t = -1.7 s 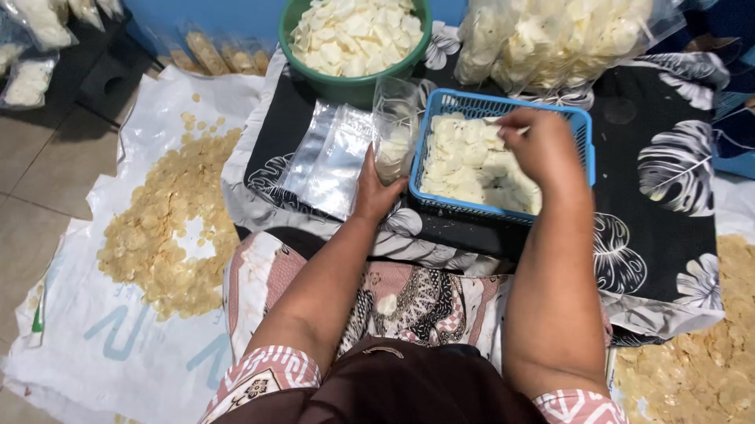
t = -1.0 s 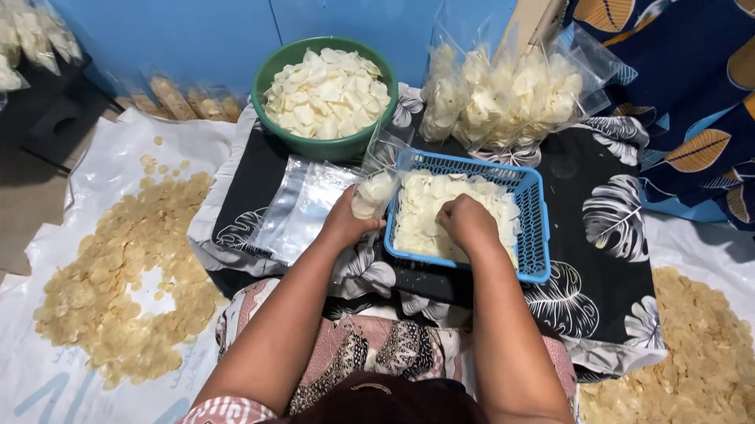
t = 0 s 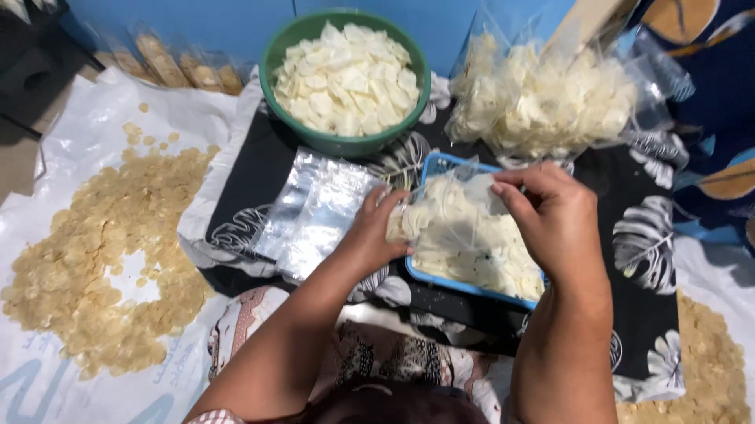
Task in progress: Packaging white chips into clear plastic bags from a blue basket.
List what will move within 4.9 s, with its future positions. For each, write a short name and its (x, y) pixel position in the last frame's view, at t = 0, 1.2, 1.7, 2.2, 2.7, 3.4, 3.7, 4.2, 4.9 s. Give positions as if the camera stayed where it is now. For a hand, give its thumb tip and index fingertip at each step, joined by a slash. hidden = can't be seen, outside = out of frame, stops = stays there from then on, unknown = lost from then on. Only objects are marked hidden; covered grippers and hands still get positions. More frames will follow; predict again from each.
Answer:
clear plastic bag of white chips: (434, 212) (441, 231) (450, 227) (390, 176) (407, 181) (415, 195) stops
left hand: (413, 252)/(408, 189) (410, 274)/(420, 195) (410, 288)/(427, 207) (409, 215)/(372, 158) (429, 227)/(389, 164) (420, 244)/(399, 175) (418, 240)/(396, 168) stops
right hand: (499, 190)/(497, 178) (475, 277)/(462, 257) (475, 264)/(466, 256) (477, 198)/(476, 185) (452, 230)/(455, 226) (468, 180)/(461, 174) (476, 194)/(472, 187) (457, 211)/(453, 208) (490, 201)/(486, 196)

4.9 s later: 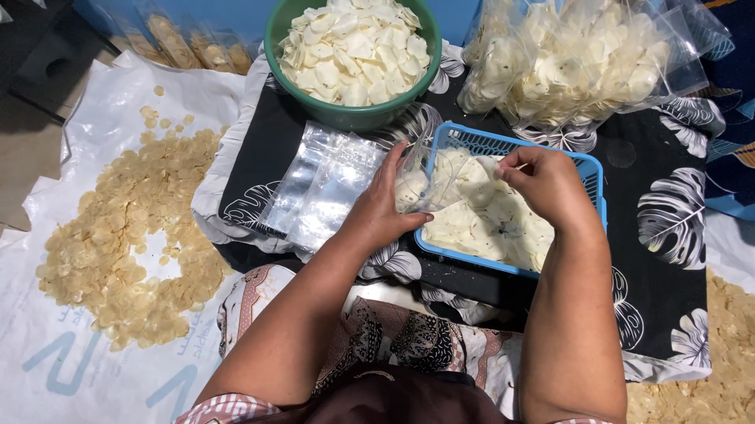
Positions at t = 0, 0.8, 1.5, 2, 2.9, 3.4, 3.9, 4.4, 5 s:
clear plastic bag of white chips: (425, 174) (424, 177) (414, 155) (412, 159) (423, 172) stops
left hand: (428, 217)/(404, 142) (430, 219)/(406, 138) (428, 199)/(397, 136) (432, 203)/(396, 144) (436, 222)/(405, 137) stops
right hand: (505, 176)/(501, 171) (474, 153)/(469, 136) (468, 181)/(462, 168) (496, 158)/(497, 151) (472, 198)/(461, 182) (464, 196)/(459, 192) (485, 153)/(482, 144) (484, 143)/(477, 132) (470, 192)/(458, 189)

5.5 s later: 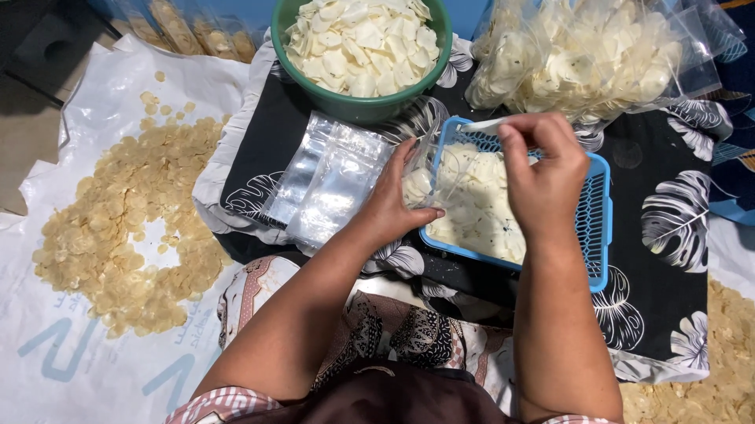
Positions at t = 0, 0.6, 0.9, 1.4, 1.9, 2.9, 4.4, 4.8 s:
clear plastic bag of white chips: (429, 168) (430, 170) (431, 172) (430, 172) (431, 173) (430, 172) (439, 145) (443, 145)
left hand: (439, 218)/(413, 140) (439, 218)/(412, 141) (438, 219)/(413, 142) (438, 219)/(413, 142) (439, 221)/(415, 144) (436, 220)/(414, 145) (459, 180)/(416, 112) (459, 180)/(419, 112)
right hand: (504, 127)/(503, 128) (486, 193)/(475, 186) (479, 198)/(468, 192) (510, 166)/(510, 162) (491, 136)/(481, 127) (490, 170)/(490, 167) (533, 255)/(551, 244) (545, 250)/(562, 240)

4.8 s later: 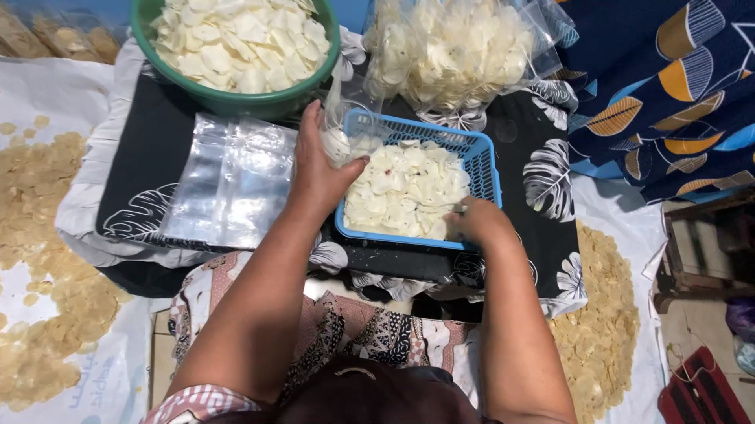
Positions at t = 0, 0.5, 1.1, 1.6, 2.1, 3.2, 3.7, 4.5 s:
clear plastic bag of white chips: (347, 133) (353, 136) (352, 161) (338, 135) (350, 147) (351, 144) (359, 151) (356, 159)
white chip: hidden (440, 190) (395, 158) hidden hidden hidden hidden hidden
left hand: (367, 166)/(319, 102) (367, 172)/(323, 101) (377, 205)/(352, 125) (367, 168)/(307, 95) (370, 189)/(322, 112) (366, 179)/(327, 112) (369, 186)/(332, 116) (369, 200)/(344, 122)
right hand: (450, 219)/(462, 208) (439, 194)/(438, 184) (414, 168)/(411, 150) (418, 203)/(411, 183) (401, 210)/(402, 207) (420, 198)/(414, 187) (404, 207)/(405, 207) (432, 145)/(424, 143)

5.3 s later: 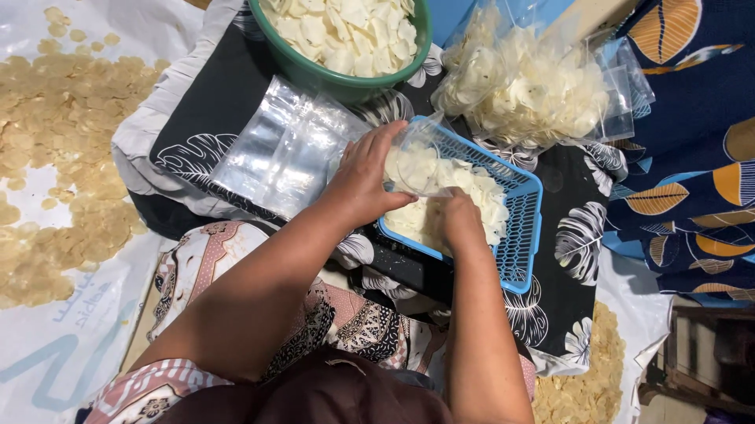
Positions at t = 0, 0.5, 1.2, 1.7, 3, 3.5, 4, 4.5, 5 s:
clear plastic bag of white chips: (413, 163) (408, 168) (409, 171) (411, 170) (402, 149) (411, 167) (415, 171) (409, 161) (406, 160)
left hand: (412, 201)/(403, 123) (409, 208)/(406, 128) (407, 216)/(410, 133) (408, 209)/(405, 128) (415, 191)/(391, 112) (405, 207)/(401, 128) (404, 217)/(404, 137) (404, 204)/(396, 125) (405, 203)/(395, 126)
right hand: (437, 215)/(434, 204) (444, 211)/(447, 201) (484, 171)/(478, 161) (437, 198)/(435, 195) (416, 231)/(409, 201) (433, 208)/(437, 208) (464, 170)/(464, 160) (424, 204)/(429, 203) (416, 209)/(420, 211)

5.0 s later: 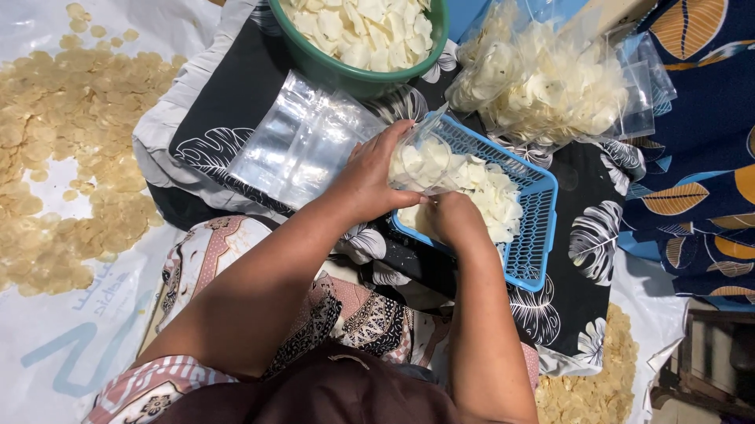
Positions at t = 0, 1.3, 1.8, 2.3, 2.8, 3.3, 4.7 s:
clear plastic bag of white chips: (421, 157) (424, 169) (427, 168) (432, 171) (431, 173) (428, 172) (421, 158)
white chip: hidden hidden hidden (496, 153) (514, 156) (456, 175) hidden
left hand: (420, 201)/(411, 122) (418, 212)/(416, 132) (415, 211)/(416, 132) (417, 215)/(417, 135) (417, 215)/(417, 135) (419, 220)/(418, 138) (424, 209)/(411, 116)
right hand: (430, 206)/(434, 208) (431, 183)/(433, 158) (460, 197)/(456, 193) (512, 155)/(516, 144) (538, 162)/(540, 151) (463, 172)/(466, 173) (429, 195)/(432, 186)

